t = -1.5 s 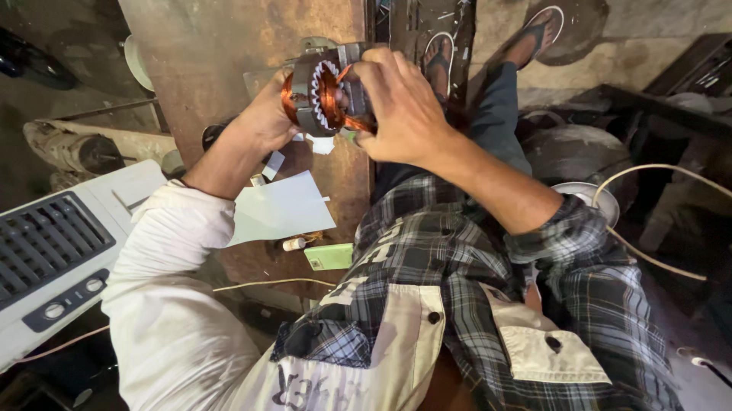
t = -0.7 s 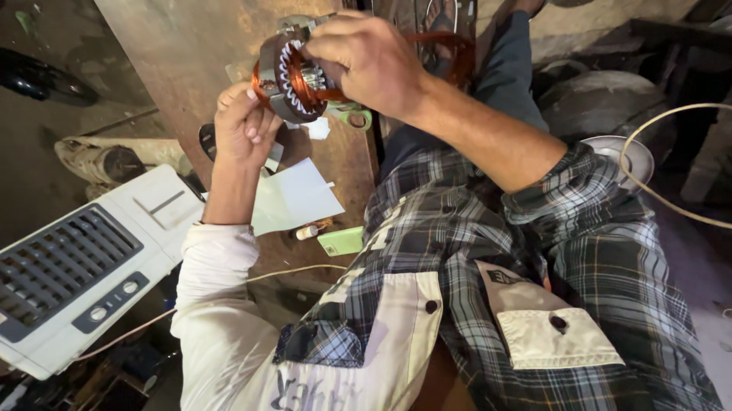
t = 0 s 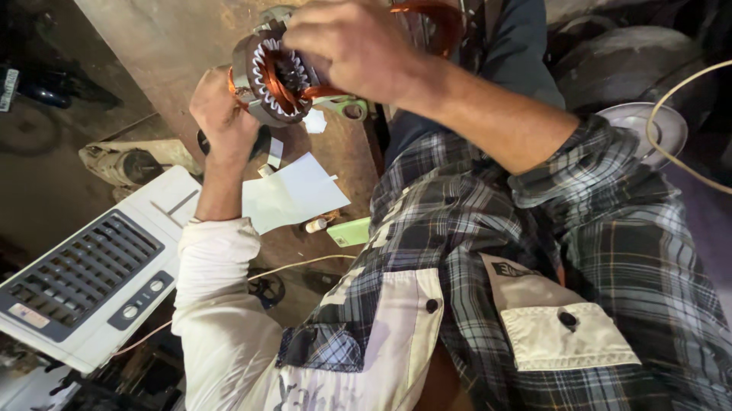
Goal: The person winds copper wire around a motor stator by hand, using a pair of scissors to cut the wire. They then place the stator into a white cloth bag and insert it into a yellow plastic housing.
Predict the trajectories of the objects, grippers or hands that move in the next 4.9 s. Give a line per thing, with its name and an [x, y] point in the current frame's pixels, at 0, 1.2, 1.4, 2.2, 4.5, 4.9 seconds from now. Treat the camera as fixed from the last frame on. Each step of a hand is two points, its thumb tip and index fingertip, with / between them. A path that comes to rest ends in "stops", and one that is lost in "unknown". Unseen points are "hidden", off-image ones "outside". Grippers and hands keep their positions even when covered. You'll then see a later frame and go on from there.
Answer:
copper wire coil: [429, 25] [415, 40] [406, 38] [343, 63] [439, 55] [330, 90]
left hand: [258, 88]/[251, 76] [239, 83]/[232, 59] [250, 113]/[241, 104] [326, 130]/[319, 126] [253, 71]/[241, 55] [274, 102]/[280, 89]
right hand: [307, 45]/[288, 48] [291, 53]/[275, 41] [295, 56]/[284, 35] [363, 131]/[350, 111] [325, 89]/[328, 60] [336, 105]/[327, 68]

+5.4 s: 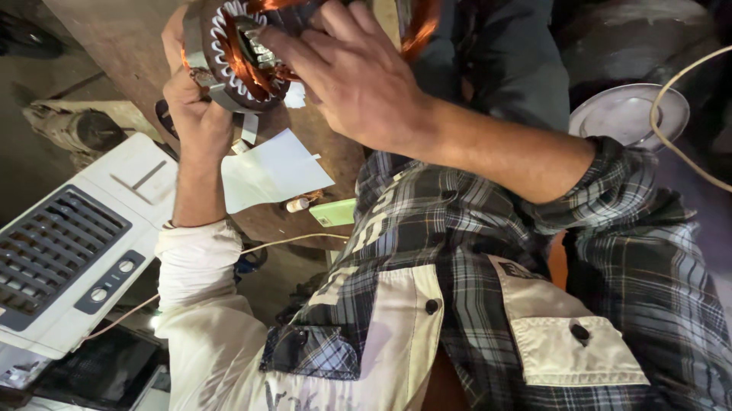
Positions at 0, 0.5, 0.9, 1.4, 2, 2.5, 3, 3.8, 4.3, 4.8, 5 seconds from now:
copper wire coil: [417, 32] [458, 41] [466, 40] [448, 56] [462, 46] [465, 66] outside stops
small white insulation paper piece: hidden hidden hidden hidden hidden hidden [278, 100] [308, 111] [320, 159] [298, 43] [286, 58]
left hand: [239, 76]/[239, 67] [245, 72]/[244, 65] [258, 73]/[242, 55] [262, 91]/[247, 54] [261, 90]/[246, 57] [256, 89]/[238, 55] [285, 108]/[268, 104] [315, 120]/[302, 109] [313, 171]/[298, 150] [241, 117]/[183, 69] [275, 114]/[235, 45]
right hand: [309, 77]/[274, 33] [280, 81]/[262, 53] [305, 84]/[289, 63] [289, 88]/[291, 73] [304, 103]/[288, 67] [320, 102]/[291, 86] [371, 104]/[363, 80] [345, 147]/[334, 133] [330, 163]/[319, 146] [316, 49]/[303, 35] [308, 60]/[297, 45]

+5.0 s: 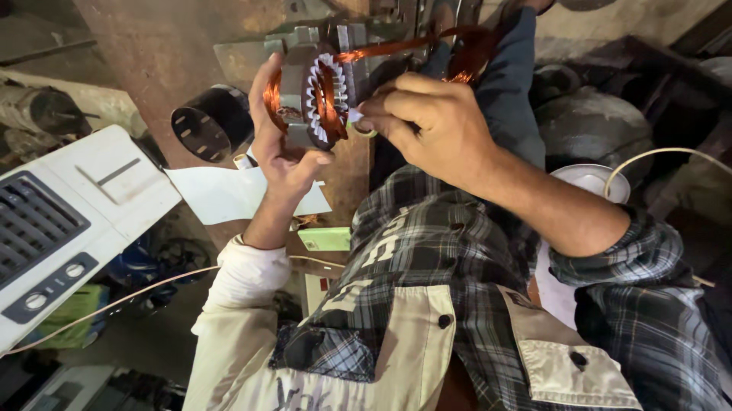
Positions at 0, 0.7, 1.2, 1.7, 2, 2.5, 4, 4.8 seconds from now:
copper wire coil: [440, 46] [440, 46] [440, 46] [450, 83] [469, 76] [432, 50] [427, 53] [412, 48]
left hand: [329, 160]/[297, 88] [332, 158]/[305, 107] [281, 86]/[269, 39] [291, 101]/[301, 81] [306, 90]/[306, 69] [309, 93]/[307, 67] [283, 93]/[308, 94] [439, 133]/[431, 83]
right hand: [373, 121]/[367, 107] [372, 132]/[354, 122] [368, 134]/[394, 98] [445, 178]/[440, 150] [493, 190]/[485, 168] [437, 148]/[436, 100] [407, 135]/[450, 89] [423, 93]/[434, 70]

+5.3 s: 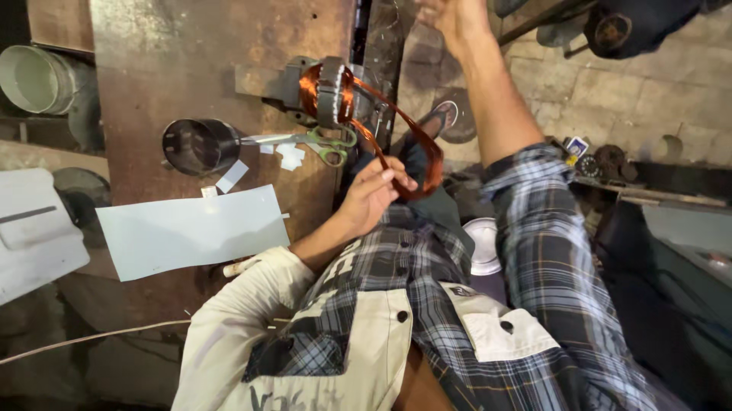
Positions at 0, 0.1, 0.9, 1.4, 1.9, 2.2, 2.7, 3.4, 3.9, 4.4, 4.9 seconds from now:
copper wire coil: [400, 143] [394, 146] [389, 115] [388, 98] [398, 86] [396, 82] [364, 86] [361, 106] [385, 96] [391, 90] [394, 96]
left hand: [388, 175]/[398, 168] [384, 177]/[397, 171] [374, 192]/[369, 164] [297, 112]/[325, 108] [316, 97]/[319, 103] [328, 94]/[333, 93] [329, 94]/[324, 100] [327, 92]/[325, 96] [314, 89]/[313, 98] [277, 88]/[276, 99] [294, 72]/[288, 70]
right hand: outside outside [360, 146]/[366, 141] [390, 164]/[392, 105] [365, 110]/[366, 93] [363, 119]/[370, 116] [368, 127]/[377, 110] [369, 92]/[395, 62] [371, 119]/[368, 89] [348, 95]/[355, 74] [353, 98]/[358, 76]

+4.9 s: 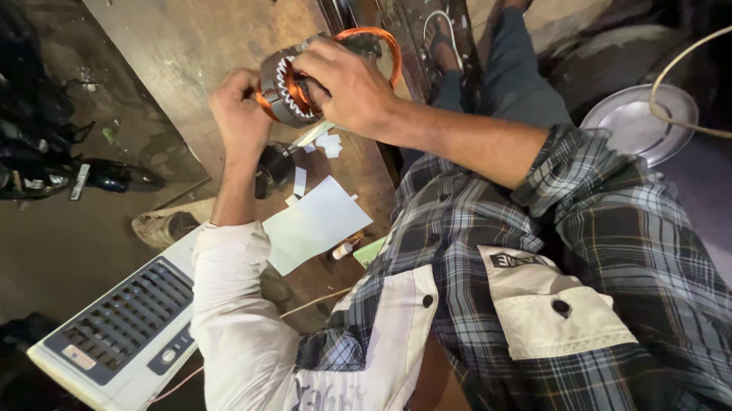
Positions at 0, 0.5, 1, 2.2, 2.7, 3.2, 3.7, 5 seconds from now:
copper wire coil: [366, 46] [368, 40] [372, 44] [342, 103] [342, 104] [340, 109] [335, 108] [326, 95]
left hand: [269, 85]/[261, 89] [277, 99]/[264, 81] [276, 88]/[265, 80] [284, 86]/[274, 79] [274, 93]/[268, 82] [269, 79]/[260, 61] [288, 79]/[272, 50] [335, 156]/[325, 149]
right hand: [311, 88]/[297, 67] [318, 81]/[305, 69] [310, 81]/[295, 68] [318, 68]/[300, 61] [313, 63]/[298, 57] [322, 73]/[308, 60] [316, 71]/[299, 54] [414, 144]/[408, 137]

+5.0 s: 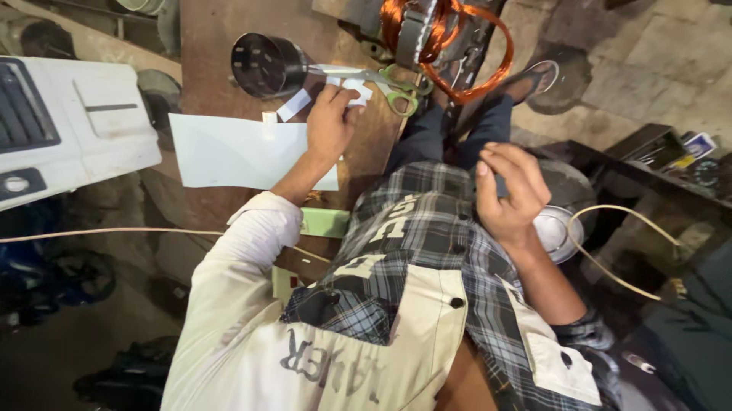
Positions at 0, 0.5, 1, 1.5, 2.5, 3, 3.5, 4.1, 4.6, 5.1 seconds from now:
small white insulation paper piece: [358, 98] [378, 118] [414, 163] [443, 136] hidden hidden hidden hidden hidden hidden
left hand: [360, 112]/[357, 99] [379, 128]/[379, 117] [409, 156]/[407, 133] [422, 133]/[423, 124] [415, 4]/outside [402, 6]/outside outside outside [395, 27]/outside [404, 61]/outside
right hand: [487, 161]/[490, 152] [437, 168]/[437, 149] [416, 173]/[421, 149] [451, 137]/[463, 124] [461, 38]/[459, 12] [463, 14]/outside unknown

